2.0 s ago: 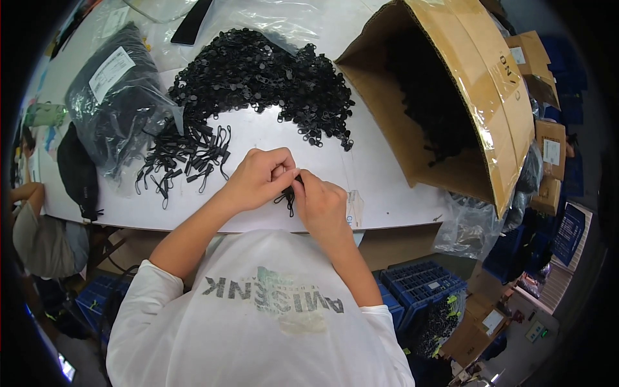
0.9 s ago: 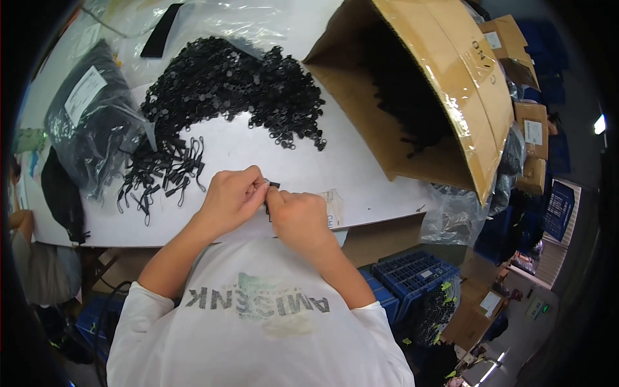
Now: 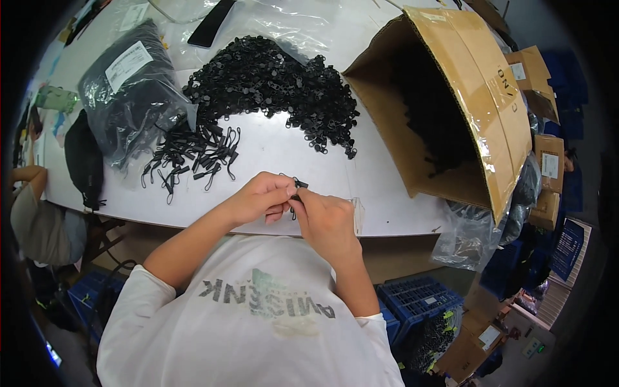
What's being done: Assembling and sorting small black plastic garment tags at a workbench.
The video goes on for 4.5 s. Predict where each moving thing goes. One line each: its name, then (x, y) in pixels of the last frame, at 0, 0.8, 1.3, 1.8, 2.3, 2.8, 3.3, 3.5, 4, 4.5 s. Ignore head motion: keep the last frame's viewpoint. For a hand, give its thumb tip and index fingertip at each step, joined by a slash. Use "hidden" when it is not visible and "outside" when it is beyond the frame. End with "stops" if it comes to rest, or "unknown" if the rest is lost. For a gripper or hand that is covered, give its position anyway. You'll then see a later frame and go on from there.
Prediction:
black corded zipper pull: (300, 185) (281, 188) (294, 184) (296, 185) (291, 187) hidden hidden hidden hidden hidden
bunch of black corded zipper pulls: hidden hidden hidden (297, 223) (295, 218) (294, 213) (338, 188) (320, 191) (314, 184) (312, 181)
small black zipper slider: hidden hidden hidden hidden hidden hidden hidden (285, 128) (289, 158) (288, 164)
left hand: (294, 187)/(285, 203) (266, 187)/(277, 179) (284, 178)/(284, 174) (292, 176)/(290, 170) (288, 181)/(285, 178) (278, 156)/(266, 162) (287, 130)/(278, 121) (281, 134)/(275, 127) (283, 160)/(280, 156) (284, 165)/(281, 164)
right hand: (293, 199)/(301, 193) (280, 192)/(284, 191) (292, 189)/(299, 193) (293, 188)/(298, 204) (286, 194)/(294, 201) (290, 195)/(303, 210) (374, 158)/(359, 163) (337, 166)/(327, 171) (311, 202)/(305, 193) (308, 223)/(312, 212)

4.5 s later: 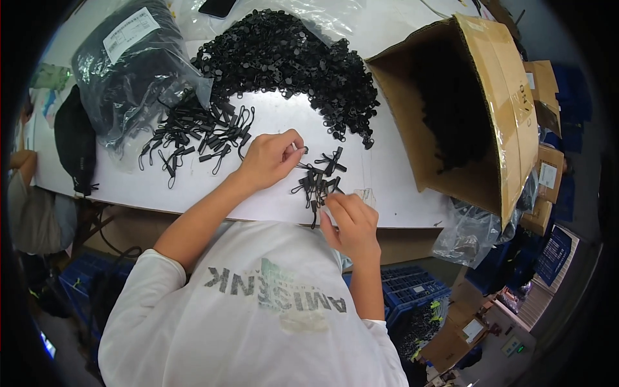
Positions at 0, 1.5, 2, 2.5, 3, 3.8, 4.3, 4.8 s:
small black zipper slider: (305, 150) (308, 164) hidden hidden hidden hidden hidden hidden
black corded zipper pull: hidden hidden (324, 177) (329, 186) (331, 199) (327, 189) (330, 192) (333, 191)
left hand: (300, 150)/(297, 149) (301, 163)/(298, 163) (317, 173)/(309, 173) (328, 182)/(321, 187) (331, 182)/(321, 187) (319, 189)/(325, 183) (329, 196)/(329, 191) (332, 186)/(329, 184)
right hand: (323, 213)/(328, 202) (337, 190)/(337, 174) (326, 185)/(330, 178) (326, 191)/(331, 190) (328, 203)/(336, 206) (323, 193)/(330, 191) (319, 193)/(330, 199) (331, 196)/(335, 200)

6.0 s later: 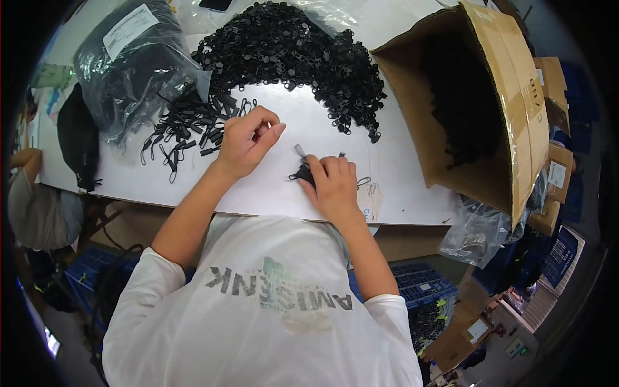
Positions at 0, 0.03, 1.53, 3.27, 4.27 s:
bunch of black corded zipper pulls: (307, 171) (305, 170) (354, 183) hidden hidden
black corded zipper pull: hidden hidden hidden (342, 155) (321, 165)
left hand: (281, 127)/(274, 126) (285, 126)/(276, 124) (286, 120)/(281, 111) (318, 138)/(315, 136) (315, 158)/(307, 172)
right hand: (305, 181)/(322, 150) (306, 181)/(319, 156) (336, 177)/(348, 185) (336, 154)/(340, 149) (318, 170)/(326, 167)

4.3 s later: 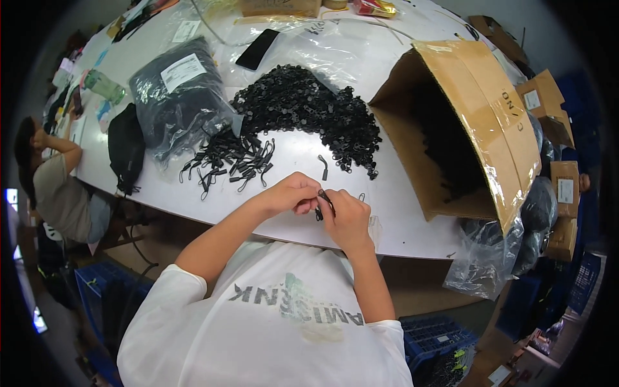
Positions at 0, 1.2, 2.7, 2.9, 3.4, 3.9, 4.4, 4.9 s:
bunch of black corded zipper pulls: hidden hidden hidden hidden hidden hidden (411, 184) (368, 203)
black corded zipper pull: (324, 195) (328, 201) (334, 195) (335, 193) (337, 205) (323, 202) hidden hidden
left hand: (320, 190)/(313, 202) (320, 202)/(329, 197) (333, 190)/(331, 186) (330, 187)/(327, 186) (334, 192)/(334, 188) (314, 184)/(304, 184) (325, 142)/(310, 132) (312, 146)/(314, 136)
right hand: (322, 199)/(328, 196) (326, 205)/(330, 209) (332, 203)/(336, 204) (331, 203)/(336, 204) (330, 207)/(334, 209) (323, 208)/(326, 209) (434, 168)/(422, 166) (380, 184)/(376, 180)

